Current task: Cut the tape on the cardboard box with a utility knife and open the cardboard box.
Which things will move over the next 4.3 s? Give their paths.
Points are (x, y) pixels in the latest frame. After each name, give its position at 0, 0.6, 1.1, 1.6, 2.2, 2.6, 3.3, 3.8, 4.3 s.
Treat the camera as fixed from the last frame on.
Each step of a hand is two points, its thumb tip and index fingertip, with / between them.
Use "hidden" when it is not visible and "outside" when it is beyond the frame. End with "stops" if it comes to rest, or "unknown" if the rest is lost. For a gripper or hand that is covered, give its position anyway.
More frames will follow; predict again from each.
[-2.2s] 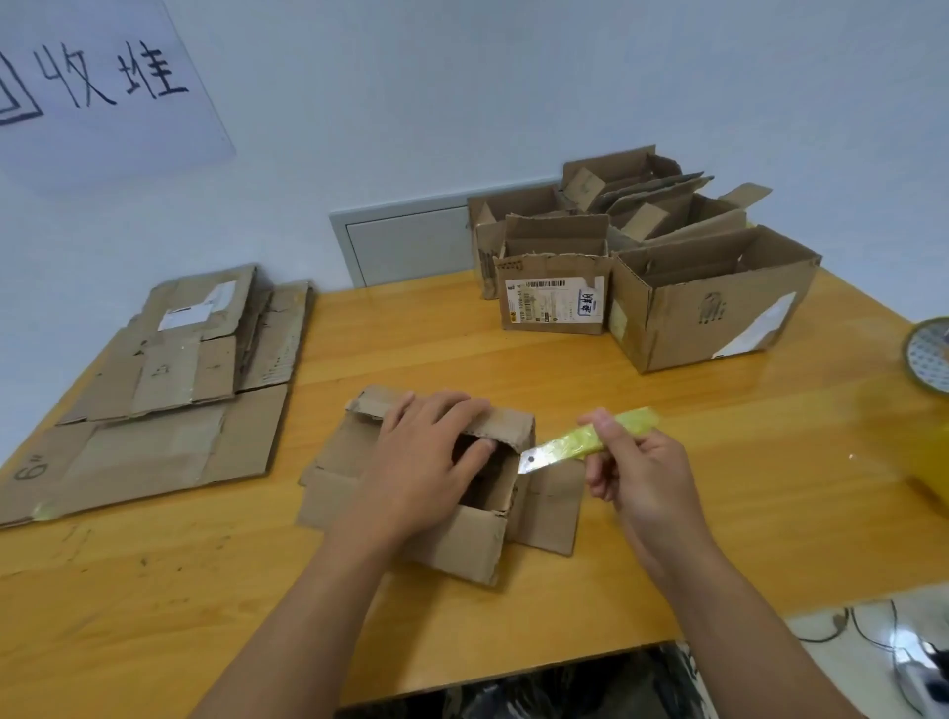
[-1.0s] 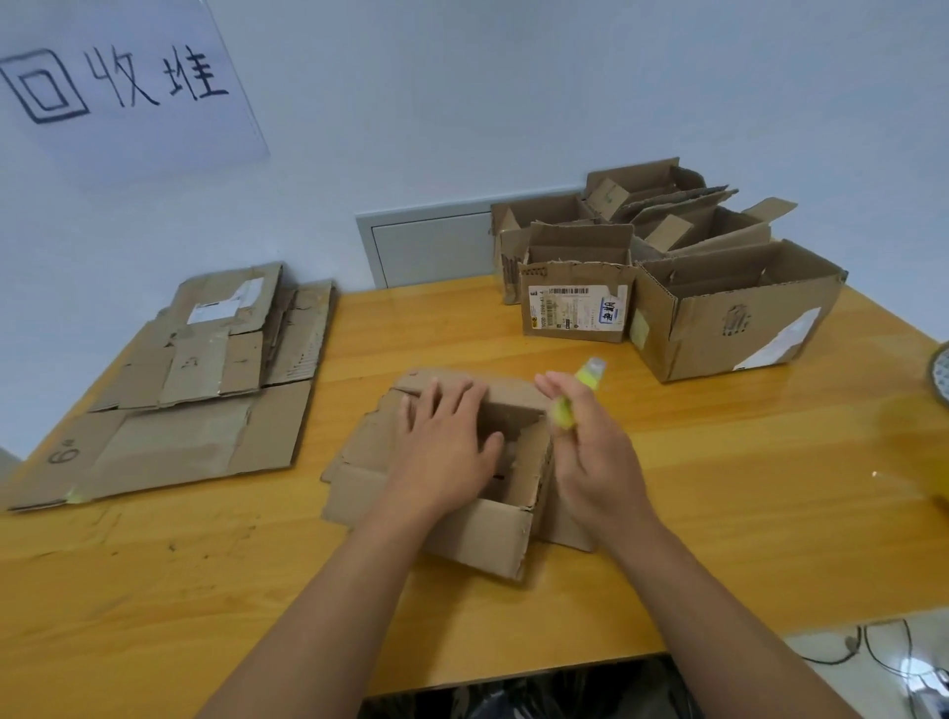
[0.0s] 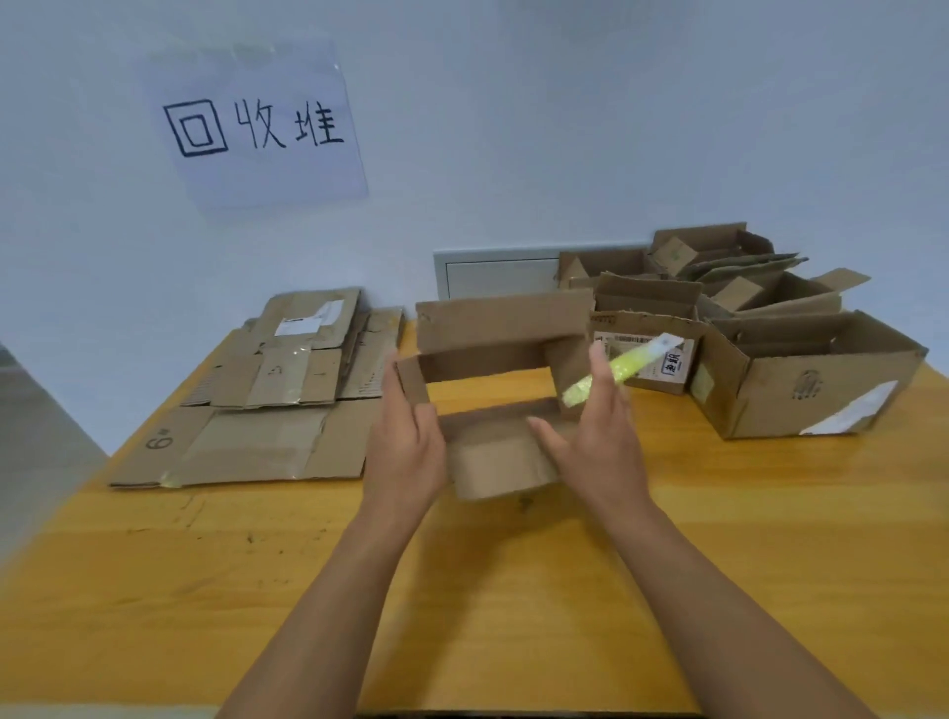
small brown cardboard box: (497, 394) (499, 422) (486, 441) (489, 458) (497, 460) (499, 460) (492, 466) (498, 506) (497, 506)
yellow-green utility knife: (623, 368) (632, 372) (598, 432) (596, 466) (651, 453) (660, 478) stops
left hand: (417, 396)/(398, 335) (410, 408)/(396, 368) (377, 421)/(367, 368) (432, 448)/(418, 398) (513, 463)/(493, 428) (514, 461)/(493, 429) (517, 475)/(485, 423) (466, 449)/(456, 426) (478, 457)/(451, 422)
right hand: (527, 421)/(591, 343) (541, 408)/(608, 361) (583, 463)/(569, 415) (579, 499)/(569, 467) (630, 473)/(640, 430) (553, 456)/(562, 423) (521, 450)/(525, 418) (502, 482)/(525, 463) (495, 486)/(493, 441)

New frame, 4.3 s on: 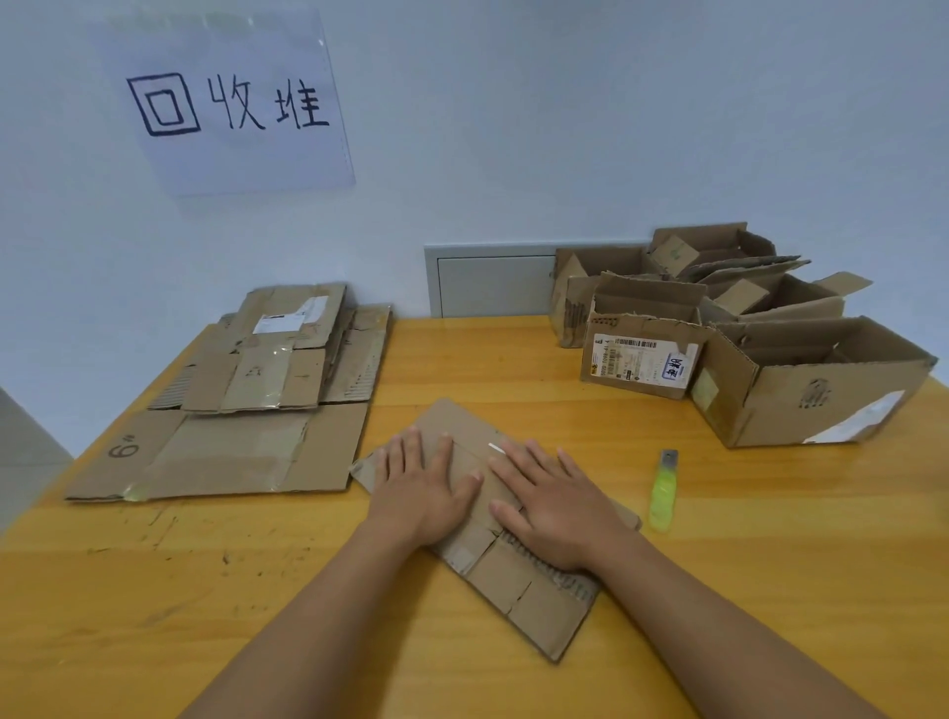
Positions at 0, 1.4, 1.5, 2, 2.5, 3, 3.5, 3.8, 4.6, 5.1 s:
small brown cardboard box: (494, 519) (494, 496) (496, 495) (500, 492) (448, 442) (301, 382) (291, 355) (294, 366) (281, 359) (273, 354)
left hand: (474, 467)/(444, 428) (445, 503)/(392, 458) (444, 515)/(404, 453) (460, 518)/(470, 480) (364, 444)/(372, 427) (219, 403)/(225, 374) (233, 369)/(240, 359) (244, 375)/(255, 362) (277, 374)/(270, 359) (359, 395)/(356, 377)
right hand: (493, 499)/(490, 450) (537, 473)/(553, 449) (543, 470)/(554, 448) (553, 461)/(551, 446) (503, 431)/(486, 404) (326, 386)/(328, 346) (294, 368)/(307, 347) (300, 375)/(299, 355) (310, 382)/(319, 345) (420, 401)/(428, 354)

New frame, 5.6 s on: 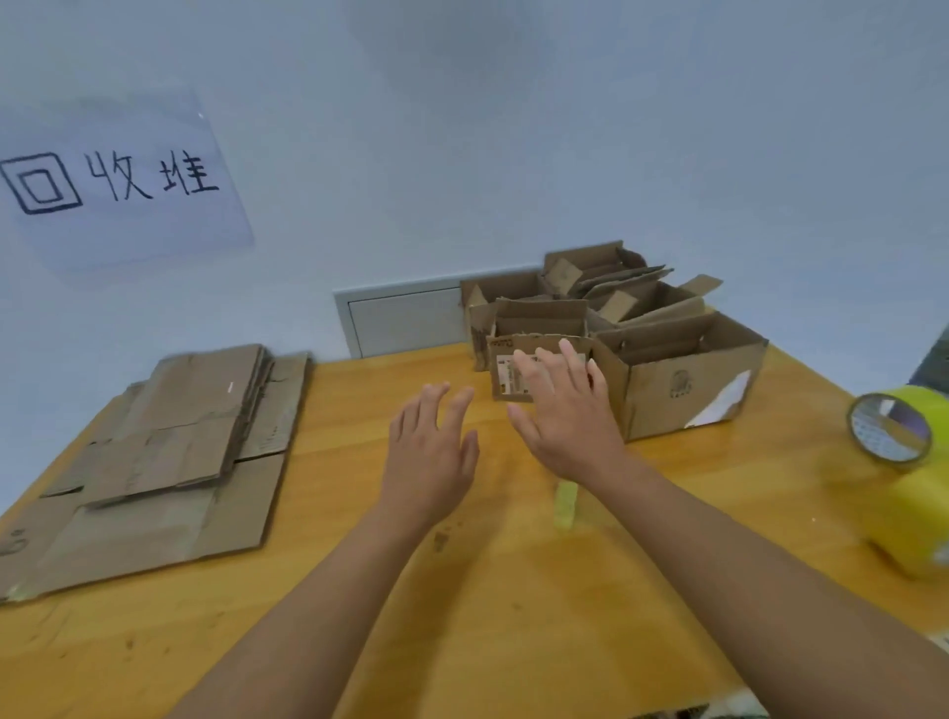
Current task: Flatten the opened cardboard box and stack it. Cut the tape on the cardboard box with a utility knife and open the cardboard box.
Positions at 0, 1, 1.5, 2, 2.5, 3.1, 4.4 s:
yellow-green utility knife: (566, 498) (566, 498) (566, 498) (566, 498) (566, 498) (566, 498) (430, 417)
cardboard box with torn white label: (679, 375) (666, 378) (610, 378) (411, 468) (384, 446) (397, 481) (393, 438)
left hand: (471, 434)/(465, 398) (663, 440)/(656, 375) (573, 456)/(541, 376) (344, 552)/(296, 500) (338, 477)/(232, 421) (366, 493)/(355, 455) (397, 545)/(355, 494)
right hand: (512, 404)/(520, 354) (722, 372)/(780, 353) (697, 435)/(739, 378) (471, 519)/(477, 469) (428, 462)/(435, 463) (437, 480)/(429, 471) (396, 455)/(431, 398)

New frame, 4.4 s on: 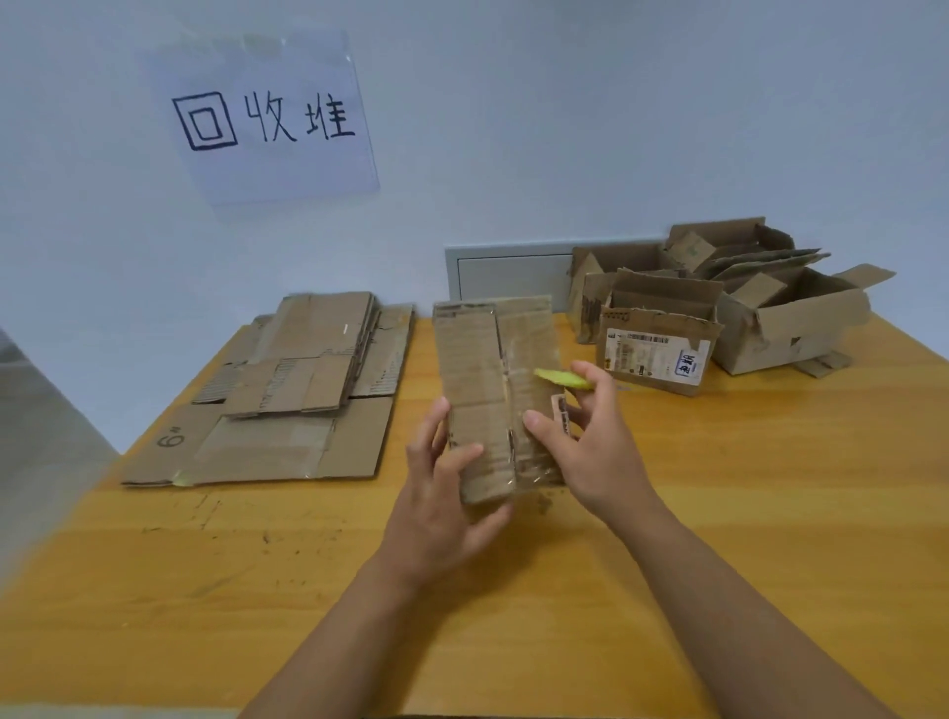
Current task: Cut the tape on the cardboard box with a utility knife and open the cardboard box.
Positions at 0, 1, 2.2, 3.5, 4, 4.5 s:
yellow-green utility knife: (564, 379) (538, 399) (524, 398) (532, 414) (532, 418) (543, 411)
cardboard box with torn white label: (501, 397) (505, 424) (504, 411) (502, 400) (494, 394) (497, 387)
left hand: (514, 500)/(484, 444) (477, 369)/(468, 331) (472, 351)/(454, 306) (500, 393)/(464, 328) (511, 454)/(481, 383) (518, 449)/(484, 378)
right hand: (525, 413)/(563, 361) (521, 396)/(530, 354) (517, 398)/(520, 366) (526, 413)/(524, 381) (524, 414)/(518, 386) (537, 407)/(530, 384)

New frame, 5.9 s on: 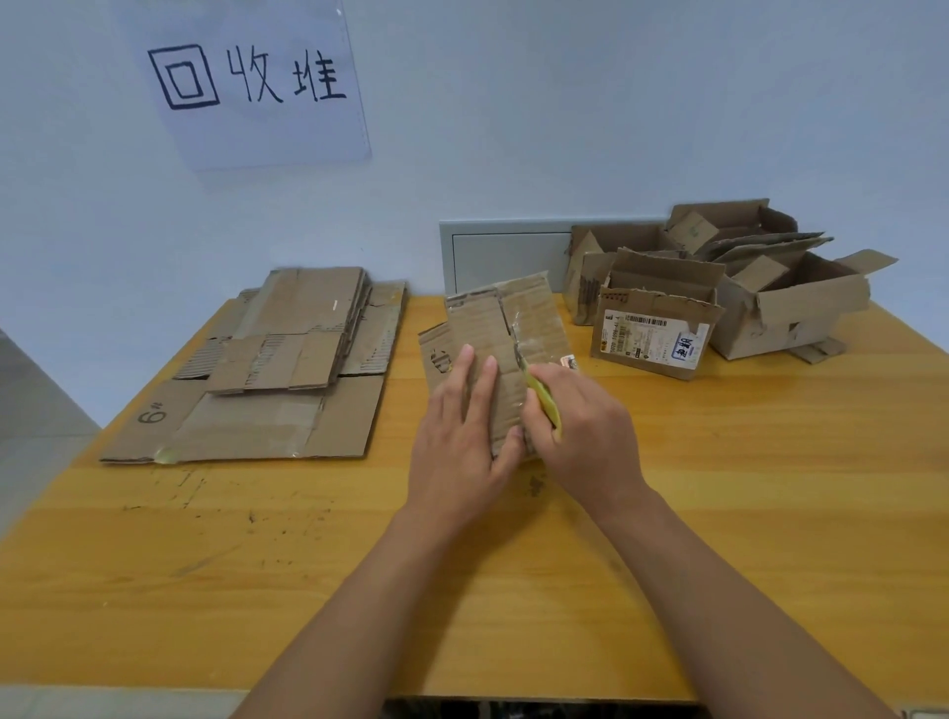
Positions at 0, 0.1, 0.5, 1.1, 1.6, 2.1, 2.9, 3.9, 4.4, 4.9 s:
yellow-green utility knife: (543, 399) (543, 398) (550, 431) (578, 467) (648, 384) (615, 376) (634, 378) (607, 400) (630, 433) (651, 433)
cardboard box with torn white label: (501, 368) (501, 367) (506, 364) (519, 371) (518, 372) (514, 405) (537, 397) (527, 451) (529, 454) (538, 459)
left hand: (517, 422)/(487, 360) (517, 422)/(485, 359) (508, 405)/(479, 348) (515, 407)/(488, 351) (516, 392)/(501, 351) (512, 397)/(513, 386) (544, 398)/(542, 367) (543, 434)/(513, 445) (548, 439)/(554, 433) (604, 461)/(585, 441)
right hand: (537, 391)/(533, 369) (539, 394)/(537, 374) (548, 429)/(546, 408) (571, 457)/(565, 436) (636, 376)/(638, 343) (598, 362)/(587, 349) (623, 366)/(619, 340) (593, 399)/(577, 373) (614, 450)/(606, 405) (618, 430)/(625, 416)

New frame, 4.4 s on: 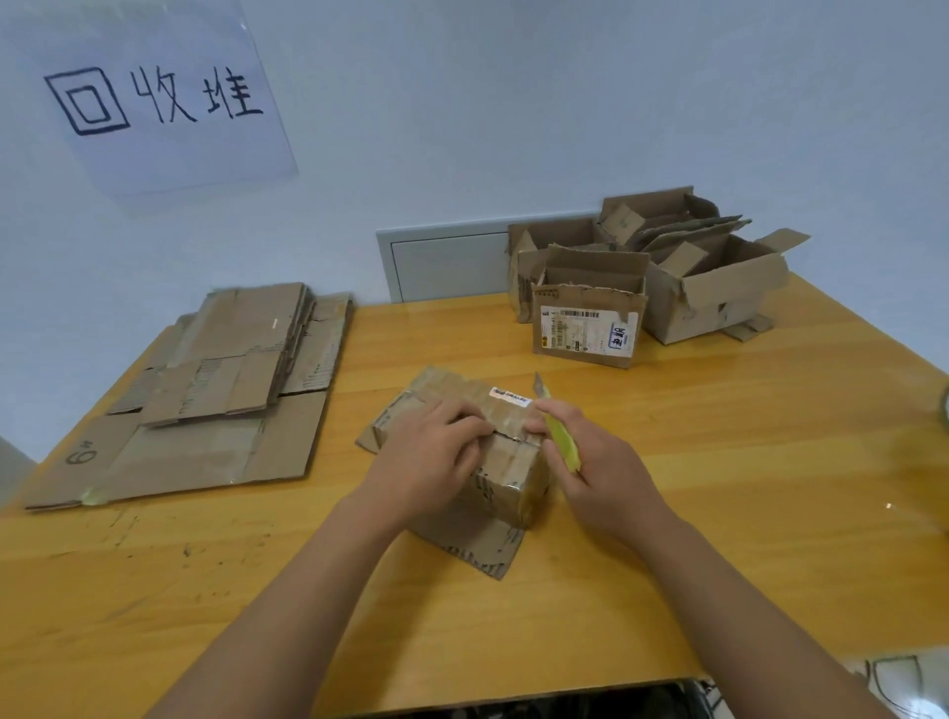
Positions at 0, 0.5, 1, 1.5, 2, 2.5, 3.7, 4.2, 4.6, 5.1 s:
yellow-green utility knife: (558, 427) (575, 425) (630, 451) (601, 450) (599, 453) (595, 457) (592, 456) (605, 460) (598, 465) (602, 458)
left hand: (480, 440)/(489, 434) (532, 457)/(517, 439) (558, 474)/(525, 436) (570, 471)/(514, 432) (568, 475)/(513, 434) (569, 470)/(515, 430) stops
right hand: (544, 445)/(532, 401) (543, 425)/(549, 411) (619, 449)/(614, 431) (593, 441)/(570, 443) (593, 446)/(582, 431) (589, 451)/(577, 435) (586, 453)/(574, 439) (602, 453)/(587, 440) (588, 456)/(573, 446) (591, 452)/(577, 441)

